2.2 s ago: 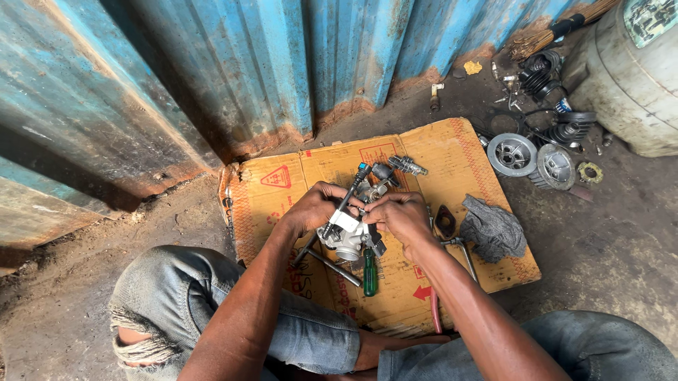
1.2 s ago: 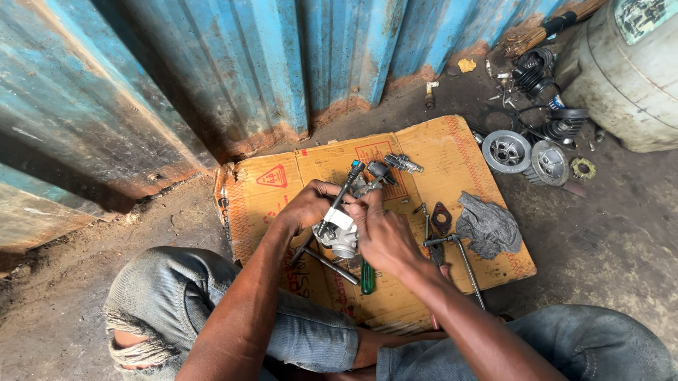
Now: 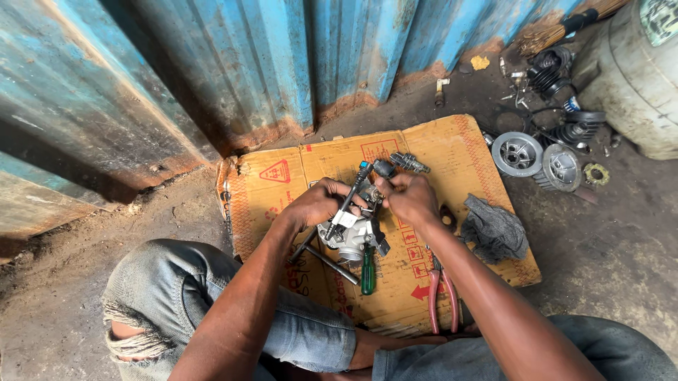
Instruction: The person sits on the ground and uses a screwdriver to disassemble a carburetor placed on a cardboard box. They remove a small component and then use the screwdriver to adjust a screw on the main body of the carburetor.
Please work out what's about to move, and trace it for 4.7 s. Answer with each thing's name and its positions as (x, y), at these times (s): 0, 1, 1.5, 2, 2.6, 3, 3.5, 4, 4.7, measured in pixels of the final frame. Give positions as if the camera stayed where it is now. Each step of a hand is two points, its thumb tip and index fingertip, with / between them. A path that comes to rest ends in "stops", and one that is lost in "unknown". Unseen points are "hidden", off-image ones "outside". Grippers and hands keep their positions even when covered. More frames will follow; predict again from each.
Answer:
right hand: (377, 185)/(384, 193) (372, 200)/(379, 195) (368, 212)/(371, 206) (363, 209)/(367, 207) (365, 199)/(372, 200) (371, 180)/(378, 206) (373, 178)/(381, 180) (369, 192)/(376, 183) (369, 201)/(371, 193)

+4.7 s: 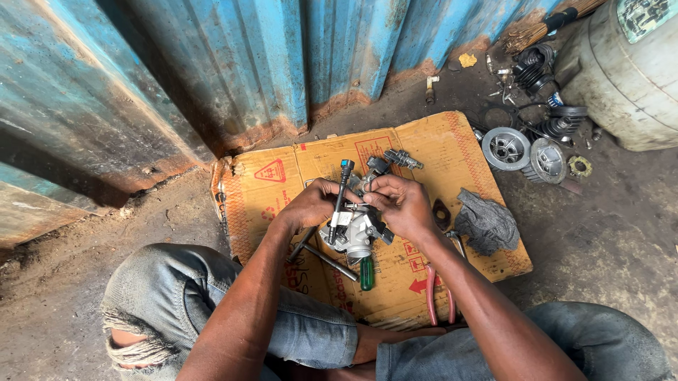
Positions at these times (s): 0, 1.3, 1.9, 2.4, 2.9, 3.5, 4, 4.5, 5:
right hand: (366, 198)/(368, 191) (362, 172)/(365, 188) (367, 171)/(374, 185) (367, 172)/(376, 187) (366, 173)/(376, 184) (369, 194)/(375, 192) (368, 209)/(366, 208) (368, 212)/(368, 212) (362, 217)/(365, 208)

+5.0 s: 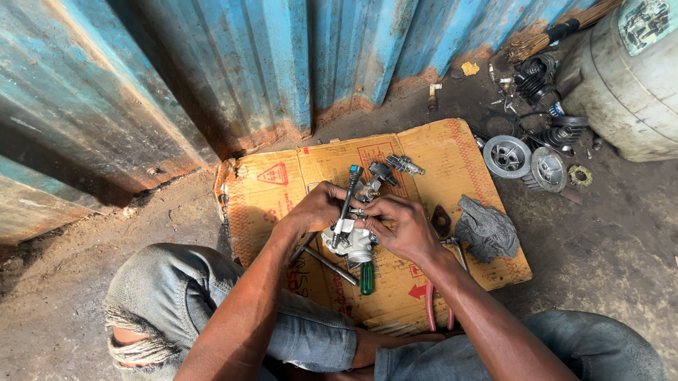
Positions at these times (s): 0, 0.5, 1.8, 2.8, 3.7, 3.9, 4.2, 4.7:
small metal hex key: (358, 213) hidden (381, 208) (379, 210) stops
left hand: (361, 223)/(361, 209) (364, 217)/(364, 208) (366, 228)/(370, 218) (371, 228)/(373, 216) (372, 224)/(373, 217) (375, 225)/(374, 217) (370, 223)/(376, 211) (371, 217)/(377, 210)
right hand: (364, 222)/(367, 213) (365, 196)/(377, 201) (382, 188)/(382, 185) (379, 186)/(380, 188) (381, 185)/(384, 181) (380, 200)/(390, 180) stops

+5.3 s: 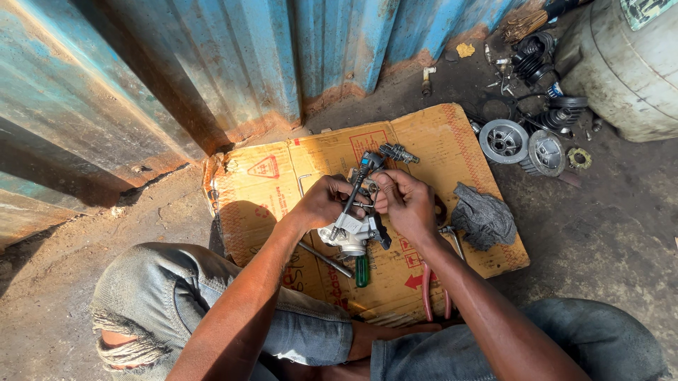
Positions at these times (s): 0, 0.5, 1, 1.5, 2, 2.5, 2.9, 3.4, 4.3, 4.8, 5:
silver carburetor body with black hose: (351, 224) (352, 225) (350, 222) (350, 223) (351, 223) (352, 226) (354, 228) (355, 228) (365, 225) (360, 228) (355, 223)
small metal hex key: (368, 205) (372, 202) (373, 195) (374, 193) (375, 194) (375, 196) (379, 200) (378, 200) (397, 199) (385, 196) (387, 183)
left hand: (359, 212)/(367, 205) (362, 218)/(366, 205) (360, 212)/(365, 201) (363, 213)/(364, 202) (364, 214)/(365, 202) (363, 212)/(364, 201) (370, 216)/(371, 203) (369, 219)/(369, 206) (372, 212)/(375, 209) (360, 215)/(369, 208) (353, 212)/(350, 199)
right hand: (379, 179)/(373, 177) (374, 172)/(370, 169) (372, 168)/(376, 172) (377, 164)/(375, 171) (379, 163)/(376, 171) (376, 164)/(379, 159) (379, 172)/(383, 165) (379, 170)/(377, 169) (399, 172)/(387, 179) (384, 174)/(380, 182) (384, 159)/(376, 171)

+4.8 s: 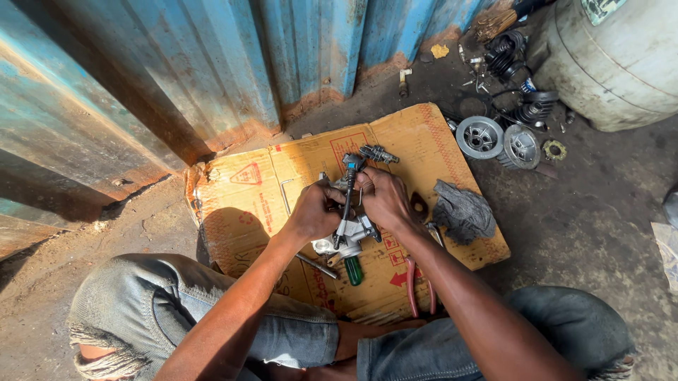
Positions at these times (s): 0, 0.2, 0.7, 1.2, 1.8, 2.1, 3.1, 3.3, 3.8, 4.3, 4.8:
silver carburetor body with black hose: (342, 229) (337, 225) (317, 209) (321, 203) (311, 208) stops
dark cylindrical solenoid valve: (353, 161) (353, 161) (353, 161) (358, 163) (351, 178) (348, 178) (345, 182) stops
small metal hex key: (360, 196) (361, 183) (383, 221) stops
green-handled screwdriver: (352, 264) (353, 258) (350, 238) stops
left hand: (341, 216)/(349, 209) (335, 214)/(331, 201) (310, 188)/(299, 193) (315, 185)/(298, 178) (353, 176)/(357, 168) (342, 171)/(348, 169) (355, 183)/(355, 178) (355, 183)/(354, 175) (359, 196)/(353, 176) (346, 171)/(351, 179) (345, 172)/(350, 183)
right hand: (361, 175)/(359, 182) (361, 159)/(354, 172) (373, 206)/(378, 198) (360, 176)/(363, 155) (371, 186)/(364, 159) (373, 184)/(370, 169) (369, 193)/(365, 175) (367, 190)/(367, 167) (367, 189)/(369, 158) (364, 201)/(362, 175) (359, 198)/(358, 180)

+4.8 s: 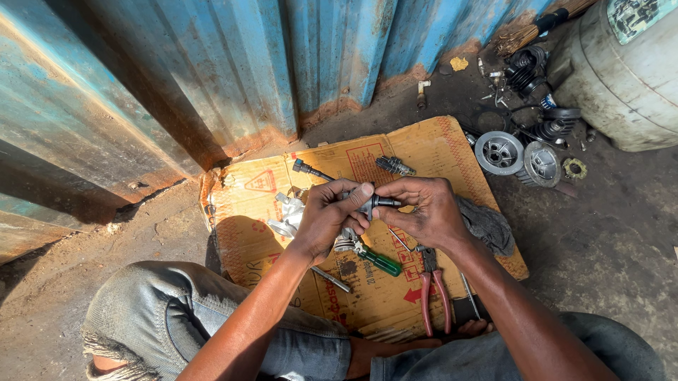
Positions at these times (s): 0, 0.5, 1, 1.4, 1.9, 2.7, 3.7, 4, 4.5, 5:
silver carburetor body with black hose: (332, 222) (332, 222) (341, 217) (340, 196) (376, 193) (366, 186) (361, 187) (359, 187) (362, 184) (376, 173)
dark cylindrical solenoid valve: (369, 200) (360, 200) (407, 176) (419, 166) (426, 157) (399, 173) (381, 184) (380, 186) (381, 182) (397, 168)
left hand: (367, 187)/(371, 198) (380, 202)/(365, 199) (347, 247)/(346, 194) (355, 220)/(334, 184) (384, 226)/(362, 195) (381, 210)/(353, 180) (383, 210)/(356, 182) (382, 209)/(352, 186) (382, 205)/(356, 181) (401, 189)/(377, 156)
right hand: (379, 213)/(378, 194) (372, 226)/(368, 191) (403, 182)/(397, 173) (413, 176)/(413, 161) (417, 168)/(422, 148) (395, 184)/(395, 160) (377, 198)/(376, 171) (375, 202)/(375, 177) (382, 193)/(375, 169) (408, 162)/(405, 152)

